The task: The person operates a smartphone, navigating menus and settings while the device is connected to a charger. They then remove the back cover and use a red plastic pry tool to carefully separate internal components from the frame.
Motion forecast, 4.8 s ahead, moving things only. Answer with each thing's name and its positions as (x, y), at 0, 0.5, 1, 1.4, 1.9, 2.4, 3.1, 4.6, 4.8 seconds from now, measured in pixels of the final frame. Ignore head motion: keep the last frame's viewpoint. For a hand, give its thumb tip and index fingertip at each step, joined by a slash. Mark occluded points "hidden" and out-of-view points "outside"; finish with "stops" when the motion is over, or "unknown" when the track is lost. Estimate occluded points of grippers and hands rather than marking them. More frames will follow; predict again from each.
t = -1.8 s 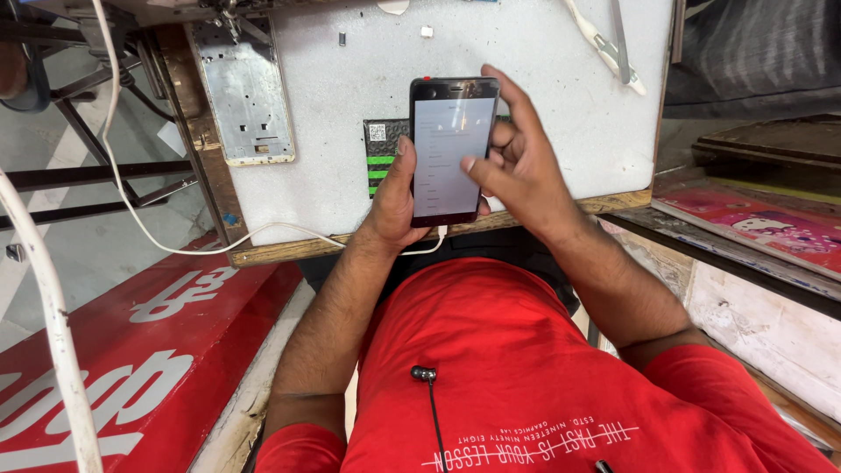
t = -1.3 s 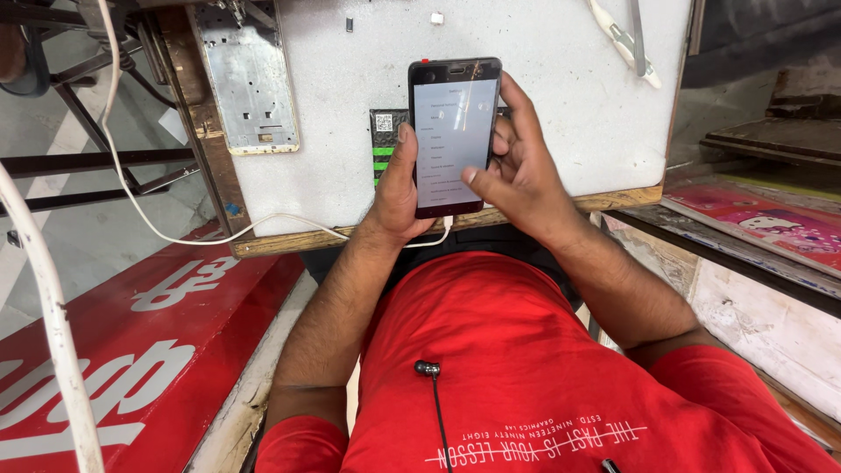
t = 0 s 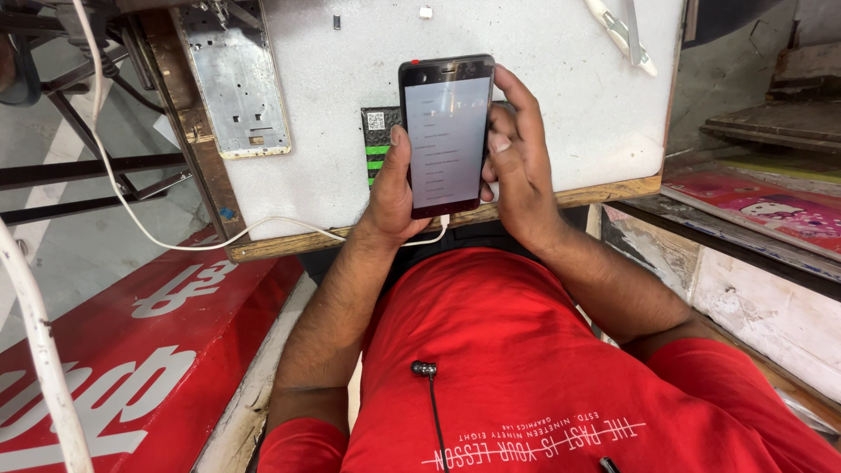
black smartphone: (447, 135) (447, 139) (451, 141) (459, 141) (451, 143) (465, 140) (452, 142) (454, 142) (448, 141)
left hand: (392, 131)/(477, 127) (396, 132)/(477, 130) (400, 137)/(479, 130) (420, 159)/(479, 132) (401, 140)/(485, 131) (420, 157)/(477, 126) (403, 146)/(477, 131) (414, 155)/(482, 126) (406, 151)/(482, 127)
right hand: (496, 139)/(503, 77) (491, 143)/(510, 75) (493, 134)/(512, 65) (451, 148)/(514, 74) (501, 133)/(509, 68) (459, 141)/(521, 67) (494, 142)/(514, 74) (445, 174)/(511, 80) (467, 156)/(505, 69)

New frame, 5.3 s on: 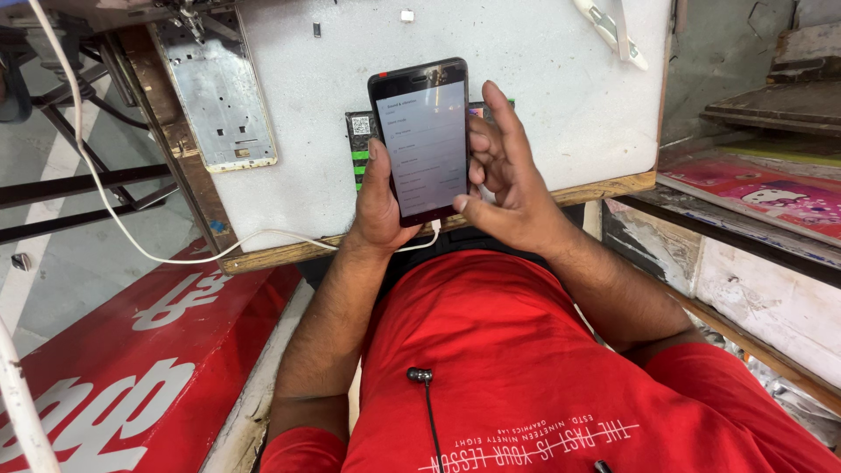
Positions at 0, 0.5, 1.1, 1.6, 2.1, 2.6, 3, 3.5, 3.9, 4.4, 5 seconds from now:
left hand: (370, 145)/(461, 129) (377, 144)/(467, 129) (362, 141)/(449, 114) (367, 143)/(451, 117) (368, 140)/(457, 130) (366, 142)/(456, 126) (367, 146)/(459, 130) (368, 146)/(456, 128) (371, 140)/(465, 133) (379, 143)/(471, 136) (377, 142)/(468, 126)
right hand: (461, 195)/(499, 87) (483, 143)/(513, 57) (455, 217)/(491, 114) (446, 197)/(445, 151) (467, 222)/(456, 199) (465, 172)/(500, 100) (443, 170)/(485, 81) (478, 145)/(489, 77) (490, 134)/(504, 60) (472, 120)/(495, 43) (520, 111)/(521, 37)

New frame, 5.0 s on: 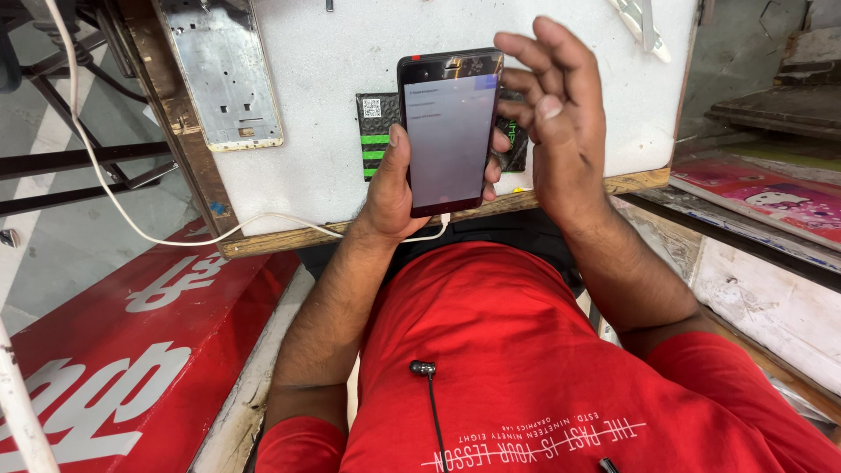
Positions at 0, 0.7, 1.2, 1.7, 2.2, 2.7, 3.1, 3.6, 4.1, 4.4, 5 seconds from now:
right hand: (543, 102)/(547, 24) (490, 149)/(518, 61) (479, 180)/(514, 70) (469, 213)/(504, 101) (473, 215)/(498, 102) (472, 213)/(500, 105) (467, 214)/(504, 103) (457, 216)/(500, 103) (444, 225)/(505, 107) (434, 216)/(505, 105) (461, 222)/(513, 111)

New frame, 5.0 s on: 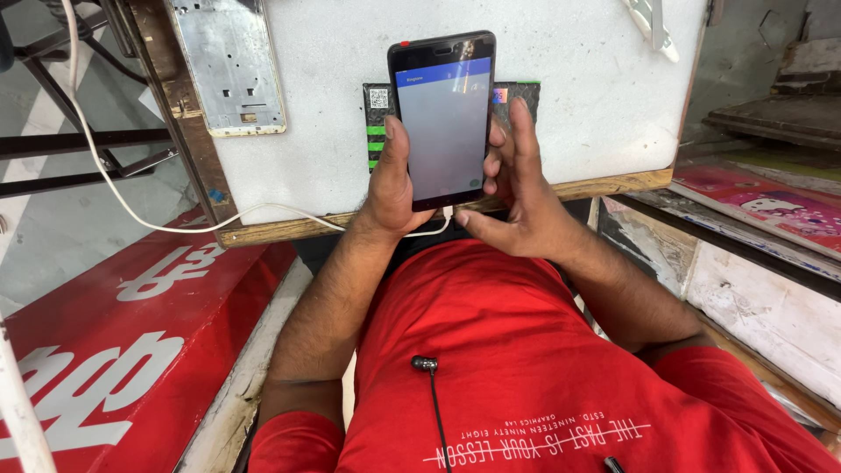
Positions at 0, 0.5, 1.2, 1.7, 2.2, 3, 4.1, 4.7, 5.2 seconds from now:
right hand: (465, 217)/(523, 106) (479, 211)/(524, 104) (485, 180)/(493, 123) (469, 190)/(467, 129) (502, 181)/(505, 116) (484, 197)/(473, 131) (478, 185)/(476, 116) (501, 181)/(506, 114) (493, 192)/(484, 127)

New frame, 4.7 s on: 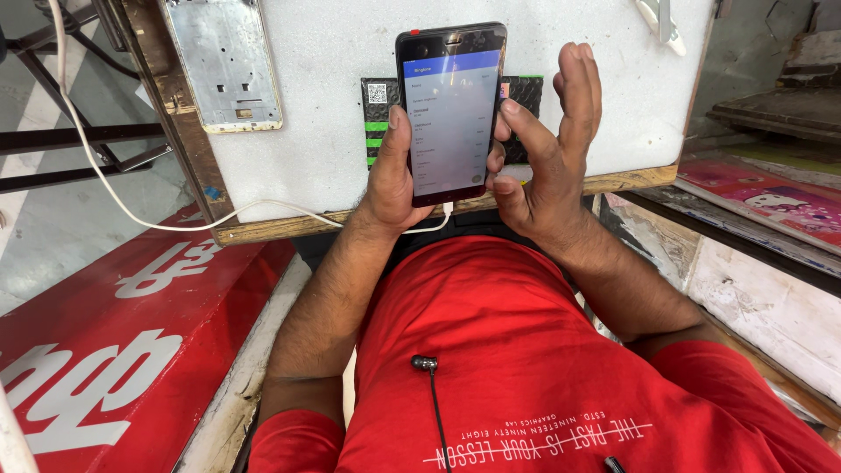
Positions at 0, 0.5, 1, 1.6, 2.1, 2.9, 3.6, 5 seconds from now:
black smartphone: (451, 116) (453, 116) (450, 118) (441, 122) (446, 136) (464, 142) (448, 133) (519, 121)
left hand: (390, 113)/(487, 106) (391, 111)/(481, 115) (389, 111)/(483, 118) (379, 125)/(479, 111) (391, 132)/(478, 126) (406, 130)/(499, 130) (392, 125)/(484, 126) (491, 229)/(461, 223)
right hand: (501, 178)/(507, 109) (493, 189)/(484, 123) (474, 191)/(491, 120) (431, 218)/(495, 125) (486, 147)/(535, 54) (543, 126)/(524, 68) (469, 203)/(526, 107) (545, 100)/(512, 66)

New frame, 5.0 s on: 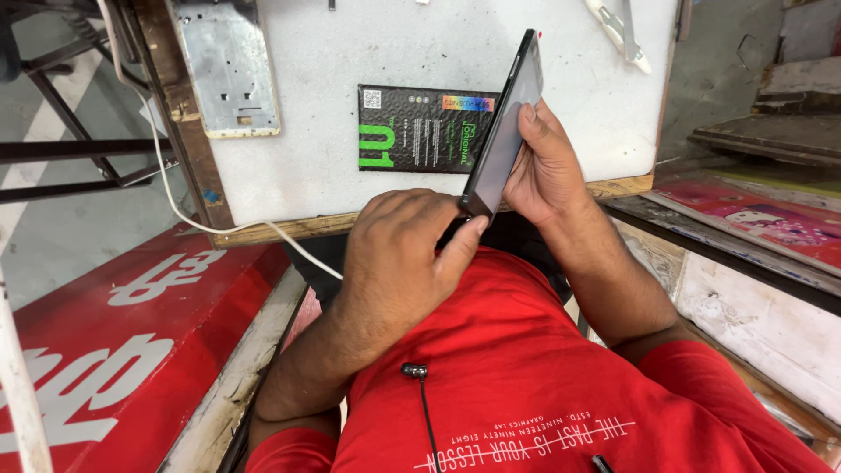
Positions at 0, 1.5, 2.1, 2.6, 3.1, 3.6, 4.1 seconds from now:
black smartphone: (505, 127) (502, 212) (470, 180) (440, 151) (435, 153) (468, 193) (466, 182)
left hand: (480, 226)/(452, 221) (471, 214)/(457, 187) (423, 175)/(490, 167) (383, 147)/(477, 146) (379, 150)/(474, 147) (425, 187)/(494, 198) (457, 192)/(452, 176)
right hand: (528, 109)/(499, 80) (509, 219)/(504, 189) (505, 136)/(480, 135) (443, 237)/(497, 119) (458, 228)/(488, 122) (491, 186)/(485, 159) (488, 179)/(484, 153)

